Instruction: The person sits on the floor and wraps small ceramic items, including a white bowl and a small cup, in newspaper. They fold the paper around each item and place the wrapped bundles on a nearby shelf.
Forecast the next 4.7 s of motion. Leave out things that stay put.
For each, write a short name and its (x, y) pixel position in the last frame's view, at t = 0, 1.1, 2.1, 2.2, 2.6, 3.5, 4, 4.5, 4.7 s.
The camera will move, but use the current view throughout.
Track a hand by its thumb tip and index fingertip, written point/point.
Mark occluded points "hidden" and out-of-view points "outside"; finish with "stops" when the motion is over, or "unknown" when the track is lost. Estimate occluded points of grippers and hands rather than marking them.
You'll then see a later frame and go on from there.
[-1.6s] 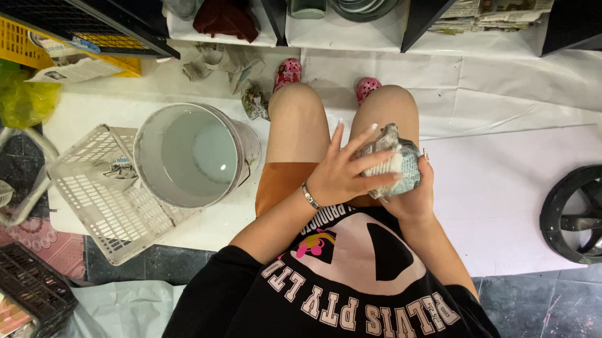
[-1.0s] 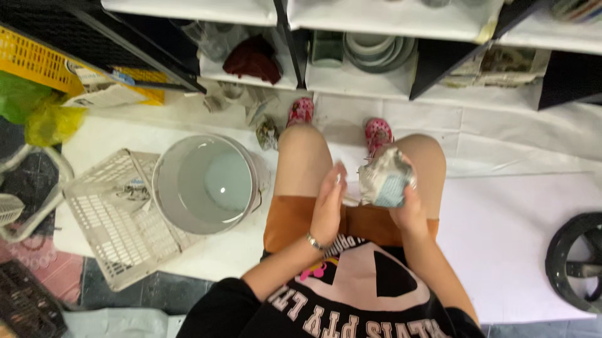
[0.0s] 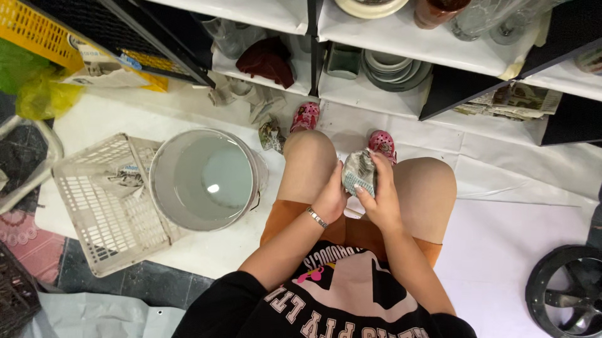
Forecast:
newspaper-wrapped bundle with pale blue patch: (359, 174) (346, 174) (450, 129) (449, 110) (383, 108) hidden hidden hidden hidden
left hand: (339, 165)/(358, 162) (330, 169)/(349, 160) (321, 155)/(341, 148) (322, 155)/(344, 149) (313, 151)/(335, 147) (325, 152)/(337, 144) (326, 148)/(341, 142) (317, 148)/(331, 145) (316, 148)/(330, 146)
right hand: (358, 188)/(374, 157) (340, 189)/(354, 158) (421, 158)/(455, 112) (424, 143)/(457, 91) (376, 128)/(385, 89) (382, 54)/(391, 39) (376, 61)/(387, 47) (484, 135)/(490, 130) (468, 111)/(481, 109)

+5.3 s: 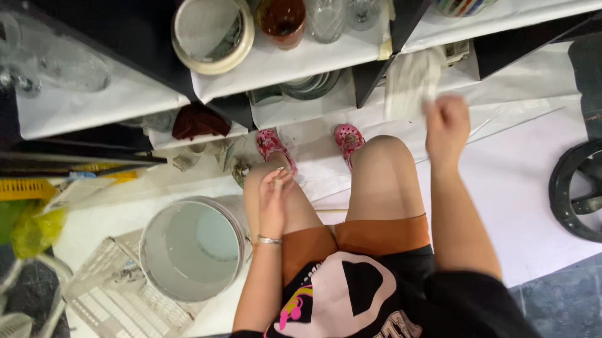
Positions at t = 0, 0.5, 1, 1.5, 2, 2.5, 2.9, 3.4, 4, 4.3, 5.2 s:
newspaper sheet with blue lettering: (414, 84) (362, 163) (363, 191) (348, 198) (352, 178) (369, 194) (367, 178) (356, 182) (369, 175) stops
left hand: (285, 183)/(282, 168) (367, 215)/(349, 190) (337, 215)/(342, 201) (338, 206)/(338, 201) (330, 199)/(305, 182) (333, 201)/(329, 188) (327, 183)/(302, 166) (393, 216)/(383, 171) (377, 200)/(396, 171) (378, 202)/(393, 172) (377, 202)/(394, 177)
right hand: (426, 103)/(431, 111) (392, 182)/(386, 182) (381, 202)/(372, 203) (345, 235)/(356, 188) (380, 189)/(374, 173) (396, 185)/(396, 170) (411, 181)/(421, 170) (410, 199)/(416, 174) (243, 108)/(227, 70) (222, 92)/(196, 19) (223, 54)/(226, 29)

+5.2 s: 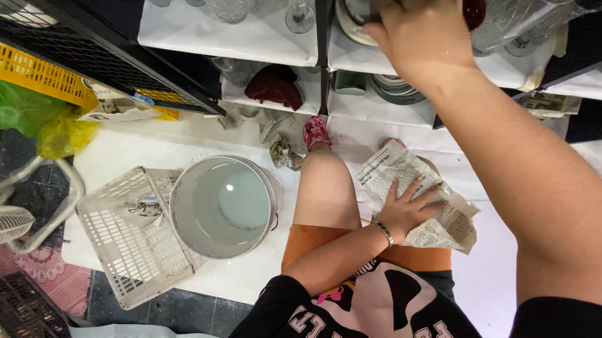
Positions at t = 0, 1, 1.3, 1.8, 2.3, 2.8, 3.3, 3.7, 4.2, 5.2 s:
newspaper sheet with blue lettering: (417, 197) (417, 199) (391, 197) (401, 193) (400, 183) (402, 179) (403, 188) stops
small white ceramic cup: (362, 9) (401, 131) (409, 158) (416, 214) (407, 213) (401, 198) (405, 212) (393, 211) hidden hidden
left hand: (417, 223)/(443, 205) (417, 224)/(444, 204) (411, 234)/(438, 230) (406, 253)/(403, 239) (402, 211)/(384, 217) (396, 201)/(376, 207) (397, 217)/(385, 222) (396, 221)/(392, 222) (394, 218)/(393, 222) (378, 209)/(372, 214)

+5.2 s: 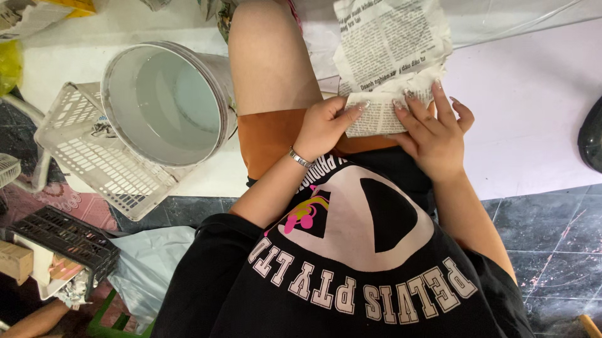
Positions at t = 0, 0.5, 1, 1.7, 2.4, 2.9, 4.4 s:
newspaper sheet with blue lettering: (390, 66) (406, 53) (412, 44) (402, 47) (401, 49) (408, 52) (428, 45)
left hand: (359, 107)/(353, 114) (373, 109)/(346, 82) (366, 90)/(368, 76) (348, 96)/(349, 80) (342, 104)/(333, 90) (366, 91)/(367, 77) (378, 102)/(392, 75)
right hand: (389, 133)/(399, 108) (383, 113)/(395, 95) (375, 120)/(386, 99) (375, 117)/(386, 98) (376, 117)/(386, 99) (377, 119)/(385, 99) (427, 96)/(422, 79)

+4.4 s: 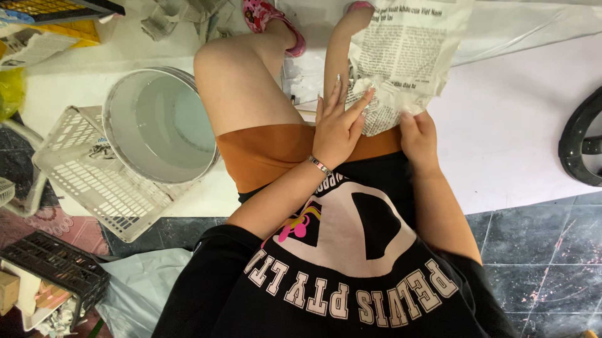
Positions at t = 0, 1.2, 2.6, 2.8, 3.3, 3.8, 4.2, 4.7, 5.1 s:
newspaper sheet with blue lettering: (403, 64) (379, 84) (369, 118) (370, 116) (364, 107) (368, 110) (360, 115) (364, 108) (361, 104)
left hand: (361, 117)/(372, 91) (366, 103)/(336, 67) (377, 117)/(366, 79) (381, 129)/(368, 78) (356, 120)/(353, 74) (363, 124)/(361, 82) (362, 128)/(356, 87) (346, 119)/(349, 74) (330, 108)/(358, 90)
right hand: (406, 110)/(401, 95) (353, 136)/(380, 100) (375, 111)/(365, 100) (367, 131)/(360, 110) (361, 145)/(357, 116) (362, 152)/(365, 107) (352, 143)/(361, 84) (344, 139)/(387, 78) (340, 144)/(380, 80)

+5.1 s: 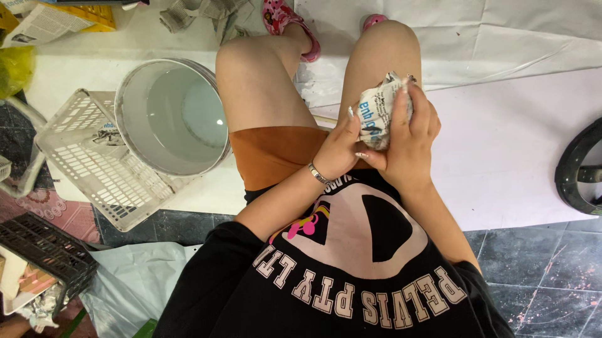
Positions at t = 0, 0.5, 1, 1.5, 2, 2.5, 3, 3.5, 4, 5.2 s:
newspaper sheet with blue lettering: (382, 113) (394, 124) (395, 142) (400, 116) (392, 116) (376, 135) (371, 134) (376, 132) (374, 137) (376, 117)
left hand: (351, 113)/(377, 99) (374, 129)/(385, 110) (382, 142)/(395, 117) (378, 135)/(364, 93) (378, 118)/(374, 91) (372, 113)/(368, 114) (365, 113)/(358, 108) (373, 113)/(367, 117) (361, 103)/(370, 107) (365, 111)/(364, 92)
right hand: (359, 150)/(406, 92) (415, 113)/(423, 85) (402, 116)/(403, 107) (431, 105)/(427, 109) (418, 115)/(413, 118) (383, 118)/(397, 91) (381, 110)/(379, 111) (392, 104)/(394, 105) (382, 110)/(383, 107) (392, 97)/(388, 93)

